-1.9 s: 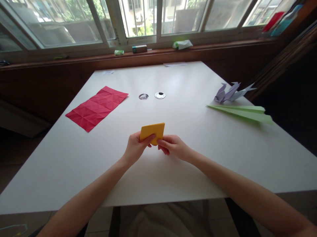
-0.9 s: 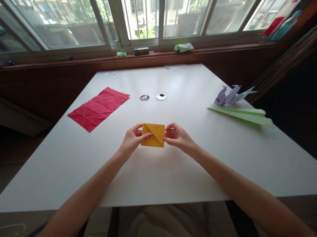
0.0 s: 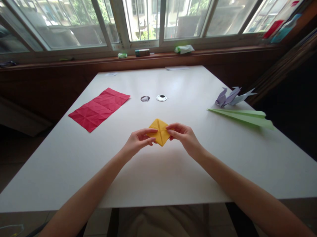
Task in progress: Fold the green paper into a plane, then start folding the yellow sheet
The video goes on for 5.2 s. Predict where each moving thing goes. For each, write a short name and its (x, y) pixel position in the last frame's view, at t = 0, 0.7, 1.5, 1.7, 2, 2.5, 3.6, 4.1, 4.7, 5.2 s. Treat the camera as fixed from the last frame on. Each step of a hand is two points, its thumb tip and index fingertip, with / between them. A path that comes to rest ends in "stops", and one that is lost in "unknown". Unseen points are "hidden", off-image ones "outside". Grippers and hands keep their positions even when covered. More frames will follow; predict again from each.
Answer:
yellow folded origami paper: (159, 132) (157, 134) (158, 131) (157, 131) (157, 131) (157, 132) (157, 135) (158, 137) (158, 138) (158, 144)
left hand: (156, 139)/(157, 132) (152, 132)/(154, 132) (152, 135)/(152, 132) (151, 136)/(152, 133) (151, 135)/(152, 132) (151, 132)/(150, 133) (153, 134)/(153, 126) (154, 135)/(153, 127) (154, 136)/(153, 129) (157, 137)/(157, 136)
right hand: (168, 131)/(167, 129) (166, 131)/(163, 131) (167, 135)/(166, 132) (166, 136)/(165, 133) (166, 137)/(164, 132) (167, 133)/(165, 133) (166, 133)/(164, 129) (165, 133)/(165, 129) (166, 133)/(166, 131) (162, 138)/(162, 136)

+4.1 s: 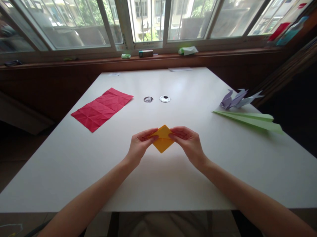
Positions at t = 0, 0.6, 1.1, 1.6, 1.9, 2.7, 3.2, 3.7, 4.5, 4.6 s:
yellow folded origami paper: (163, 139) (163, 140) (163, 146) (163, 144) (164, 144) (162, 141) (161, 142) (162, 143) stops
left hand: (159, 136)/(158, 129) (159, 137)/(158, 131) (162, 139)/(162, 138) (160, 138)/(160, 137) (162, 139)/(162, 138) (164, 142)/(164, 139) (162, 140)/(162, 139) (163, 142)/(162, 141) (165, 143)/(164, 143) (165, 144)/(164, 144)
right hand: (170, 135)/(171, 131) (171, 135)/(171, 133) (167, 141)/(167, 138) (165, 142)/(168, 145) (166, 141)/(169, 144) (168, 137)/(169, 142) (172, 134)/(173, 138) (168, 138)/(169, 139) (169, 139)/(168, 141) (168, 139)/(167, 142)

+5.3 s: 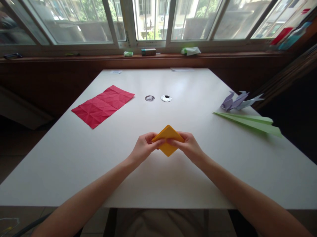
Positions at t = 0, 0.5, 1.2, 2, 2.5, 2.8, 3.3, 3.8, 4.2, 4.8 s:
yellow folded origami paper: (168, 140) (170, 139) (170, 138) (164, 140) (162, 138) (163, 138) (164, 134) (164, 132) (165, 136) (166, 138)
left hand: (165, 140)/(164, 141) (163, 138)/(161, 143) (163, 136)/(162, 140) (162, 136)/(159, 131) (158, 134)/(159, 125) (160, 135)/(161, 131) (161, 137)/(158, 128) (160, 136)/(159, 130) (161, 136)/(157, 134) (162, 135)/(157, 138)
right hand: (168, 139)/(166, 140) (170, 138)/(167, 138) (170, 138)/(170, 139) (170, 135)/(168, 136) (172, 134)/(169, 131) (172, 135)/(168, 132) (171, 137)/(171, 129) (171, 137)/(168, 131) (172, 135)/(171, 133) (177, 130)/(171, 133)

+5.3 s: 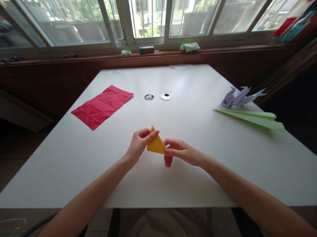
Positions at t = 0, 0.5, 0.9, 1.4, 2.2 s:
yellow folded origami paper: (156, 143) (163, 133) (167, 137) stops
left hand: (158, 131)/(154, 139) (160, 134)/(160, 139) (164, 138)/(168, 138) (163, 139)/(173, 135) (165, 140)/(170, 146)
right hand: (163, 149)/(162, 152) (168, 137)/(167, 134) (174, 134)/(175, 134) (178, 139)/(180, 137) (174, 139)/(178, 140)

